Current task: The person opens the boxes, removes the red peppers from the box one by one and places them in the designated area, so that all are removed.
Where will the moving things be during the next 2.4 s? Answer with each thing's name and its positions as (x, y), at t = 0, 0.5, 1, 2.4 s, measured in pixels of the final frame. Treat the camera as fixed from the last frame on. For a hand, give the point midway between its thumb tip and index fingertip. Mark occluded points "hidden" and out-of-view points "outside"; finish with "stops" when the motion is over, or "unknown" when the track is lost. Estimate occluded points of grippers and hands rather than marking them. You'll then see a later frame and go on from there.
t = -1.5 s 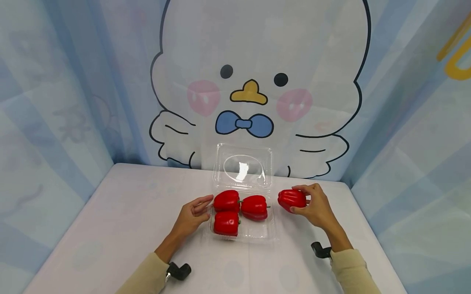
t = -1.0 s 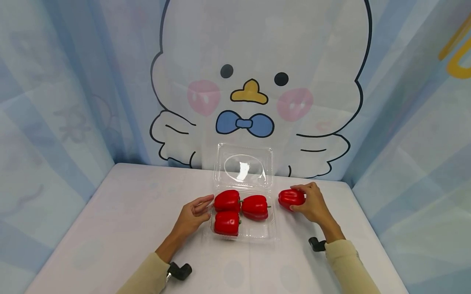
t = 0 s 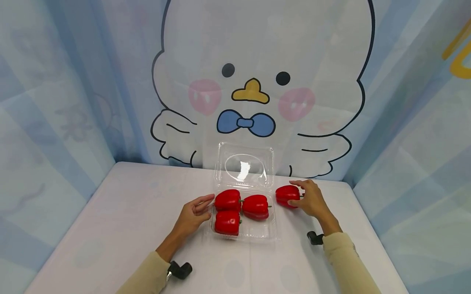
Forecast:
right hand: (291, 191) (290, 187) (281, 190) (255, 204)

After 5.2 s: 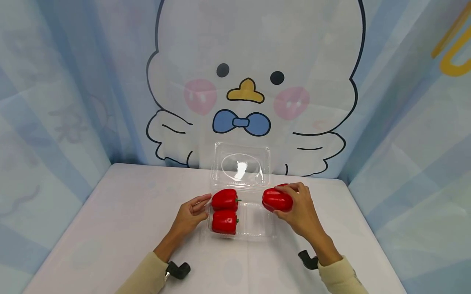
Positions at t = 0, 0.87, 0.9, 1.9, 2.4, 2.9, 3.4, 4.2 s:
red bell pepper: hidden (293, 211) (293, 212) (292, 223) stops

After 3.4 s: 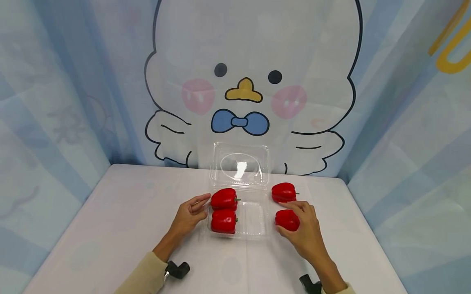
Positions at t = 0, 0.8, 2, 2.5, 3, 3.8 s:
right hand: (279, 215) (252, 220) (224, 219) (222, 216) (221, 217) (226, 214)

